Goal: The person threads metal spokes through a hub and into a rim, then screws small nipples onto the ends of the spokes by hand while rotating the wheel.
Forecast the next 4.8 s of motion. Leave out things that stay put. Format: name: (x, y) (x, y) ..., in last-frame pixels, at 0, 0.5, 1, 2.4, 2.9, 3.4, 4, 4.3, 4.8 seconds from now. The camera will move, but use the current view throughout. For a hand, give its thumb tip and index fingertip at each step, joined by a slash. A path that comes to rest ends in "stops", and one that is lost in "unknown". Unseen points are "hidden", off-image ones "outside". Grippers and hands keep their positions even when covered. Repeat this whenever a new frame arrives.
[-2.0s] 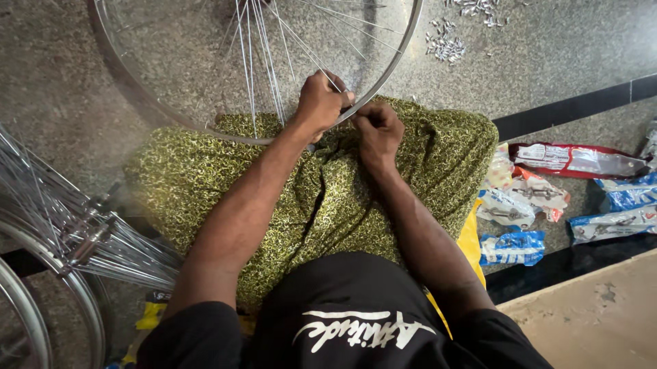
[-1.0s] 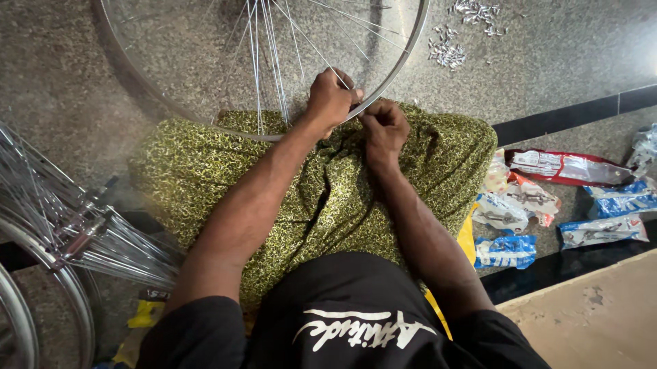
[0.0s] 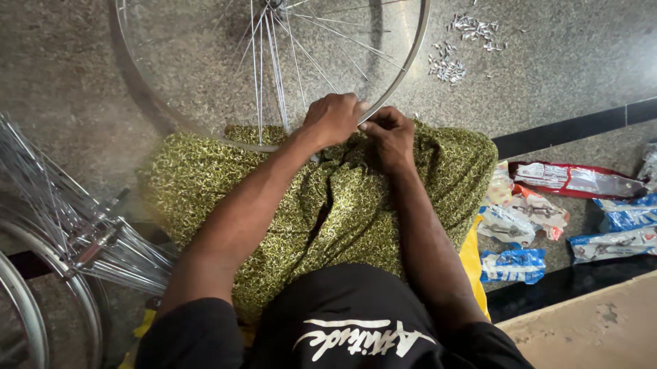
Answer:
spoked silver bicycle wheel: (273, 14) (274, 6) (276, 4) (286, 11) outside (286, 3) outside (284, 0) (280, 1)
left hand: (360, 105)/(350, 116) (363, 106)/(355, 114) (359, 103)/(347, 116) (362, 119)/(354, 127) (343, 127)/(341, 128) (315, 113)/(301, 102) (310, 24)/(315, 23) (317, 46)/(329, 57) (352, 110)/(349, 109)
right hand: (362, 125)/(368, 121) (363, 122)/(367, 119) (363, 121)/(367, 119) (451, 78)/(463, 66) (463, 60)/(463, 67) (467, 53)/(467, 49) (436, 41)/(435, 45) (433, 41)/(430, 44) (407, 104)/(406, 101)

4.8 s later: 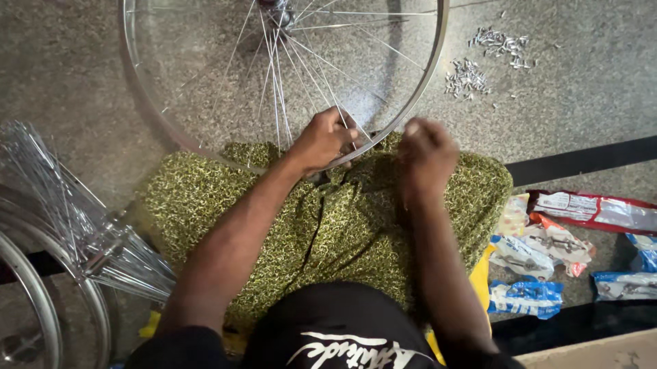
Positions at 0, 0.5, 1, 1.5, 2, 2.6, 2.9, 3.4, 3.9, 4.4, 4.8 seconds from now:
left hand: (353, 133)/(350, 131) (356, 144)/(347, 134) (362, 134)/(354, 128) (363, 133)/(352, 130) (363, 136)/(355, 143) (361, 140)/(358, 147) (362, 141)/(354, 148) (362, 141)/(346, 151) (334, 149)/(321, 151) (356, 134)/(351, 134) (366, 133)/(360, 131)
right hand: (409, 130)/(408, 127) (372, 161)/(378, 158) (366, 160)/(370, 158) (366, 153)/(378, 156) (367, 152)/(372, 149) (416, 139)/(413, 126) (412, 133)/(411, 118) (416, 120)/(413, 119) (393, 127)/(390, 128) (378, 144)/(377, 137) (370, 153)/(375, 150)

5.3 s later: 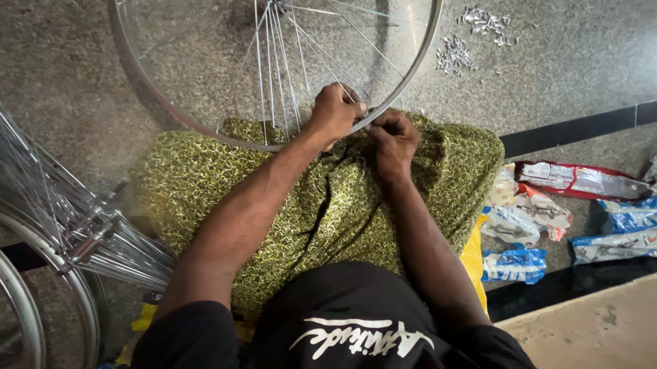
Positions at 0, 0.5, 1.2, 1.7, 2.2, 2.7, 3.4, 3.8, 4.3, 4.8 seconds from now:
spoked silver bicycle wheel: (277, 10) (278, 6) (284, 3) (284, 3) outside (284, 1) outside outside outside outside
left hand: (365, 106)/(358, 105) (364, 114)/(358, 110) (376, 111)/(370, 118) (376, 111)/(365, 122) (377, 115)/(370, 126) (377, 110)/(367, 122) (375, 113)/(366, 121) (375, 113)/(369, 117) (375, 106)/(365, 116) (360, 111)/(354, 109)
right hand: (370, 128)/(376, 127) (365, 123)/(371, 120) (377, 126)/(382, 124) (377, 127)/(382, 122) (376, 134)/(376, 132) (376, 132)/(378, 129) (377, 131)/(380, 127) (380, 130)/(385, 124) (388, 101)/(389, 93) (307, 33)/outside

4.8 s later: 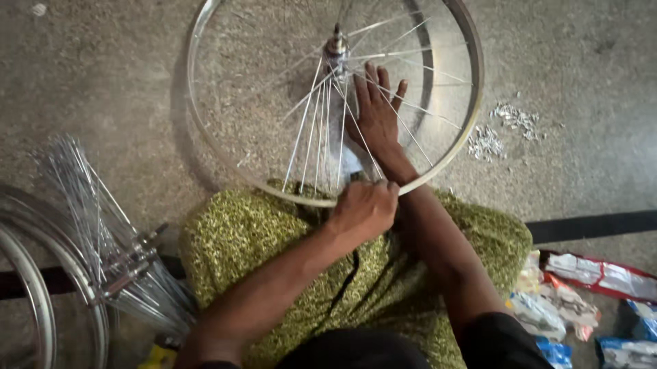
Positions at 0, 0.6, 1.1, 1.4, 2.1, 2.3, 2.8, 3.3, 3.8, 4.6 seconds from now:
spoked silver bicycle wheel: (336, 64) (353, 43) (386, 58) (378, 81) (362, 67) (359, 70) (360, 75) (354, 72) (356, 73) (359, 56)
left hand: (391, 194)/(385, 190) (370, 162)/(365, 147) (376, 121)/(364, 97) (395, 120)/(383, 93) (356, 111)/(340, 88) (349, 113)/(336, 92) (324, 81)/(329, 65) (316, 109)/(305, 85) (322, 127)/(316, 124) (325, 145)/(321, 134)
right hand: (347, 112)/(359, 75) (372, 69)/(377, 68) (442, 49)/(448, 53) (416, 36)/(427, 43) outside (384, 111)/(375, 95) (411, 150)/(412, 143) (369, 143)/(379, 123) (374, 162)/(374, 152) (385, 156)/(374, 155)

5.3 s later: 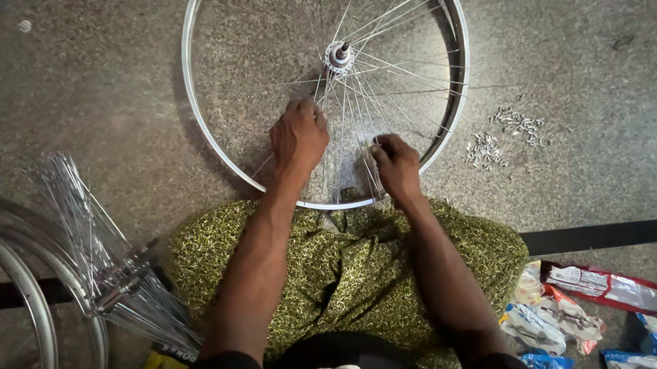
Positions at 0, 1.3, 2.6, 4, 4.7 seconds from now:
spoked silver bicycle wheel: (334, 64) (336, 58) (342, 50) (309, 58) (298, 57)
left hand: (320, 115)/(313, 112) (328, 115)/(319, 115) (366, 154)/(358, 150) (366, 156)/(357, 155) (371, 147)/(362, 144)
right hand: (375, 147)/(375, 139) (396, 126)/(370, 138) (385, 170)/(389, 163) (443, 123)/(462, 105) (464, 131)/(481, 116)

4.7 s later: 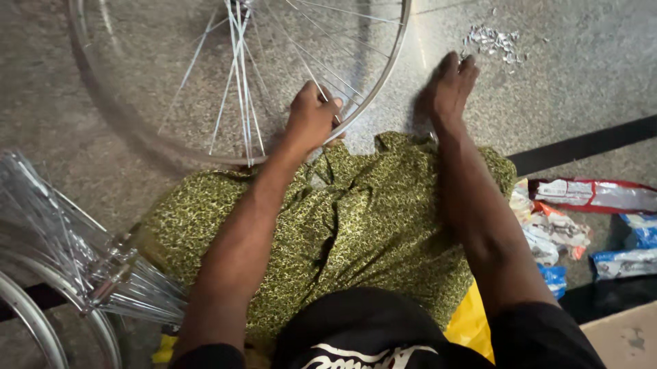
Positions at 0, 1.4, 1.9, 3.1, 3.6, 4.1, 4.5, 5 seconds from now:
spoked silver bicycle wheel: (241, 12) (242, 22) (240, 23) (237, 28) (236, 38) (233, 29) (233, 18) (241, 19)
left hand: (339, 101)/(330, 99) (346, 99)/(333, 96) (342, 101)/(328, 99) (334, 101)/(322, 102) (332, 106)/(321, 108) (329, 111)/(321, 116) (341, 119)/(334, 124) (344, 113)/(332, 122)
right hand: (436, 71)/(452, 52) (359, 126)/(361, 121) (348, 130)/(353, 127) (340, 131)/(342, 130) (337, 134)/(345, 129) (337, 135)/(346, 131) (341, 134)/(350, 131) (344, 134)/(351, 129)

